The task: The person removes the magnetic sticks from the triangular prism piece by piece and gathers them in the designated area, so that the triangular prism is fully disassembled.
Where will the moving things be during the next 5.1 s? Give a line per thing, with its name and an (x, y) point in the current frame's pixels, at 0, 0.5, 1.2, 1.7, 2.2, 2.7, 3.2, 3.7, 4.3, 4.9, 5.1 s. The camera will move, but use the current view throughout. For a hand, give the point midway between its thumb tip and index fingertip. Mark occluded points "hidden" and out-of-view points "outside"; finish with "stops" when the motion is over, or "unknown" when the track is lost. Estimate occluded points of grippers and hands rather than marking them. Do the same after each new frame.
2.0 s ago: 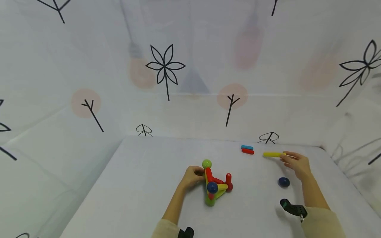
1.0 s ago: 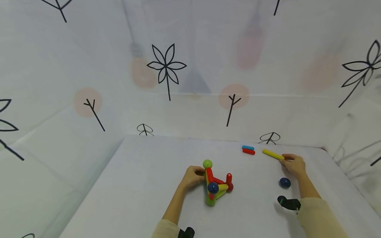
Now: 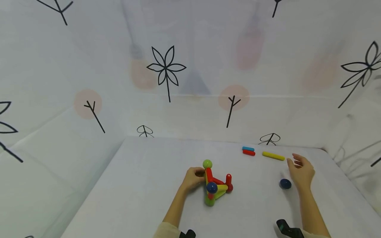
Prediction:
magnetic stick-and-ball structure: (215, 186) (215, 186) (215, 186) (212, 182) (209, 175) (208, 173) (204, 167) stops
short red magnetic stick: (229, 179) (229, 179) (230, 180) (237, 184) (232, 178) (230, 176) (225, 183) (220, 182) (219, 182) (229, 177) (238, 175)
long yellow magnetic stick: (222, 188) (222, 188) (222, 188) (218, 184) (215, 176) (214, 174) (205, 171) (201, 169) stops
green magnetic ball: (207, 164) (207, 164) (207, 164) (207, 160) (202, 154) (200, 153) (211, 149) stops
short red magnetic stick: (209, 175) (209, 175) (209, 175) (207, 170) (204, 164) (202, 163) (203, 155) stops
left hand: (212, 176) (212, 177) (212, 177) (210, 173) (202, 171) (210, 182) (198, 175) (209, 180) (213, 183) (213, 181) (213, 179)
right hand: (297, 157) (246, 166) (232, 179) (241, 184) (237, 178) (235, 177) (230, 185) (225, 184) (226, 183) (236, 177) (245, 175)

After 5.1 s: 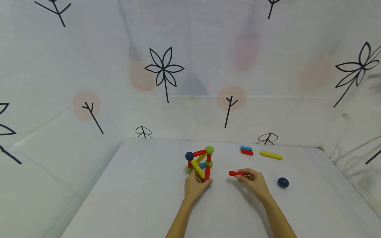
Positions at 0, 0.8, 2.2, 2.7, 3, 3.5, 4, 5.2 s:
magnetic stick-and-ball structure: (201, 165) (201, 165) (202, 166) (206, 171) (209, 172) stops
short red magnetic stick: (236, 174) (248, 163) (246, 156) stops
long yellow magnetic stick: (198, 169) (196, 168) (199, 170) (206, 175) (212, 177) (211, 177) (212, 177) (217, 174)
short red magnetic stick: (199, 153) (199, 152) (200, 154) (203, 158) (205, 161) stops
left hand: (212, 179) (209, 177) (210, 180) (218, 187) (223, 190) (205, 177) (209, 167) (209, 170)
right hand: (243, 174) (258, 163) (258, 158) (246, 161) (228, 169) (221, 181) (219, 181) (219, 172)

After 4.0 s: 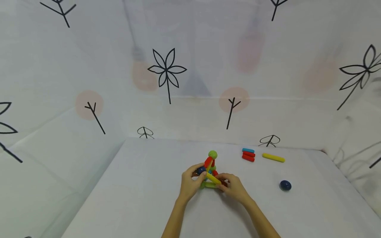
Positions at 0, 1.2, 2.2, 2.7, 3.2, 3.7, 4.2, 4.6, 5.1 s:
magnetic stick-and-ball structure: (211, 174) (211, 175) (210, 174) (201, 169) stops
long yellow magnetic stick: (214, 178) (219, 175) (238, 182) (226, 186) stops
short red magnetic stick: (208, 163) (208, 164) (206, 161) (199, 155) stops
left hand: (211, 169) (211, 172) (205, 168) (211, 179) (215, 183) stops
right hand: (221, 182) (221, 174) (249, 180) (239, 187) stops

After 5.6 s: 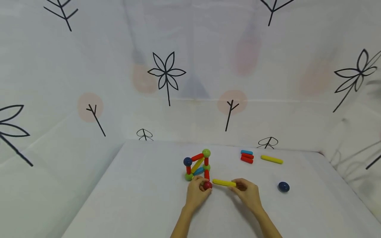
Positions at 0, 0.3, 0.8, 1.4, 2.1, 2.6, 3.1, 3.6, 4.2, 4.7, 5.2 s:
long yellow magnetic stick: (224, 183) (242, 175) (271, 165) (271, 166) (270, 162) stops
green magnetic ball: (206, 153) (206, 153) (207, 151) (207, 152) (207, 152) (208, 152) (216, 161) (217, 162) (216, 168) (215, 170) (213, 171)
short red magnetic stick: (197, 157) (197, 156) (197, 154) (197, 155) (197, 154) (198, 155) (205, 161) (206, 160) (206, 163) stops
left hand: (216, 186) (214, 186) (212, 183) (212, 184) (212, 184) (212, 185) (214, 195) (209, 192) (215, 176) stops
right hand: (237, 186) (255, 177) (287, 169) (288, 170) (288, 167) (289, 168) (248, 164) (220, 164) (219, 169) (218, 171) (216, 171)

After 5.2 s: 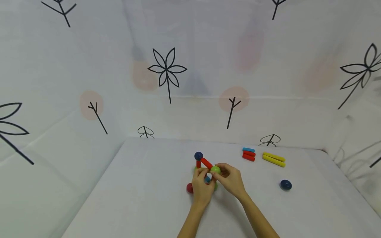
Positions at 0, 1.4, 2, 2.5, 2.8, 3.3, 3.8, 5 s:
magnetic stick-and-ball structure: (204, 177) (207, 183) (208, 184) (208, 184) (208, 184) (207, 184) (204, 185) (203, 186)
green magnetic ball: (215, 171) (218, 170) (219, 171) (220, 170) (228, 169) (242, 171) (272, 184) (282, 192)
short red magnetic stick: (207, 163) (208, 172) (209, 173) (211, 173) (211, 172) (206, 175) (189, 190) (185, 192)
left hand: (219, 174) (218, 172) (220, 174) (222, 175) (223, 175) (217, 177) (209, 183) (201, 192)
right hand: (219, 171) (222, 172) (221, 173) (224, 170) (226, 167) (244, 170) (276, 182) (290, 193)

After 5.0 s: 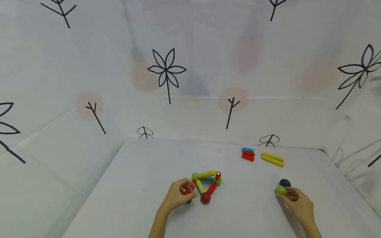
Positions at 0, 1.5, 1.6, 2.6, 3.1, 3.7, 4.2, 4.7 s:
short red magnetic stick: (185, 192) (185, 193) (185, 193) (196, 195) (197, 193) (232, 164) (250, 167) (250, 164)
left hand: (201, 192) (194, 199) stops
right hand: (289, 192) (208, 182) (199, 185) (200, 196) (202, 195) (239, 166) (259, 168) (259, 165)

